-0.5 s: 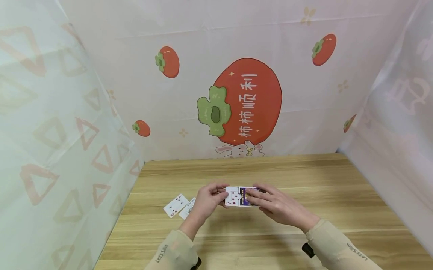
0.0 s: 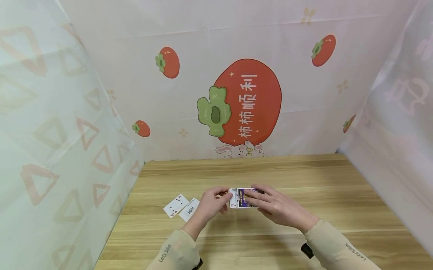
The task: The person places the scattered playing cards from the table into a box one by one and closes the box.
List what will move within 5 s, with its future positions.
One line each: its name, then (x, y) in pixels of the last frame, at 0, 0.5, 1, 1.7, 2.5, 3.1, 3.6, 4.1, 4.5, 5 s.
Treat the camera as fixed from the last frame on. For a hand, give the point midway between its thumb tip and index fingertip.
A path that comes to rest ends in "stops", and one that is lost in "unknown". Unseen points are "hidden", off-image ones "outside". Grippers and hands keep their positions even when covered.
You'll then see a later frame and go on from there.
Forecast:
joker card: (191, 210) (191, 210) (191, 210) (191, 210) (193, 207) (195, 209) (195, 209) (202, 214) stops
left hand: (229, 193) (230, 199) (229, 197) (227, 194) (190, 209) (190, 213) (190, 213) (200, 214) stops

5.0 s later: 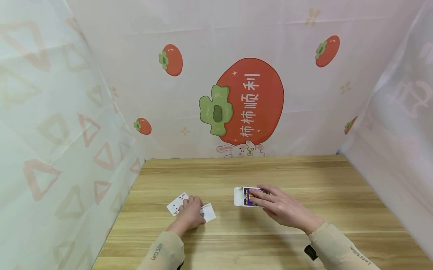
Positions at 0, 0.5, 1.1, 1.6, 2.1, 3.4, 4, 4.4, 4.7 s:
joker card: (204, 213) (204, 213) (204, 213) (203, 213) (201, 208) (223, 191) (227, 196) (229, 198) (229, 201)
left hand: (200, 216) (199, 214) (198, 216) (197, 215) (199, 205) (218, 187) (223, 193) (224, 195) (225, 196)

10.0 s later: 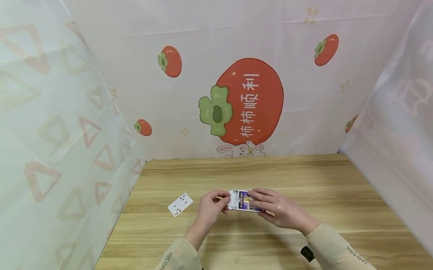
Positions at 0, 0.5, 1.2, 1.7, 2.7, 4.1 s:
left hand: (227, 198) (228, 197) (227, 198) (232, 200) (184, 204) (168, 219)

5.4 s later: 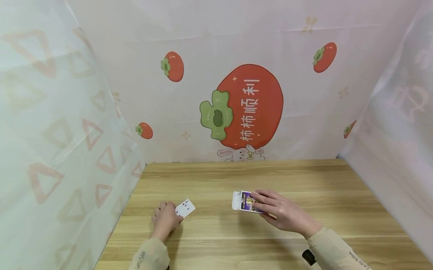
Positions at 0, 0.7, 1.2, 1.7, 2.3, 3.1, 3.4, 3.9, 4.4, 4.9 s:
four of diamonds card: (183, 210) (182, 212) (188, 202) (211, 193) (223, 198) (227, 203) (229, 202) (232, 201) (234, 202) hidden
left hand: (174, 216) (172, 217) (180, 201) (202, 194) (215, 198) (219, 201) (221, 199) (224, 202) (228, 204) (231, 207)

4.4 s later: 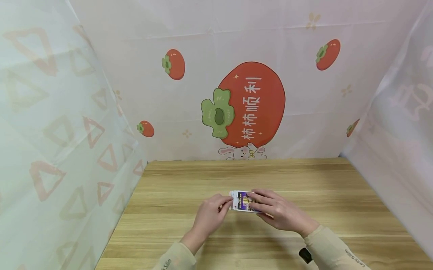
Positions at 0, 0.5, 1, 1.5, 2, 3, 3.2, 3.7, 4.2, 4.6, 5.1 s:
purple playing card box: (250, 202) (249, 201) (250, 197) (249, 192) (244, 191) (239, 203) (241, 204) (242, 204) (242, 208) stops
left hand: (229, 203) (233, 206) (228, 197) (234, 196) (232, 190) (230, 194) (232, 195) (233, 196) (233, 196) (232, 192) (235, 195)
right hand: (250, 212) (248, 211) (250, 207) (246, 201) (242, 201) (249, 191) (248, 191) (248, 193) (247, 197) stops

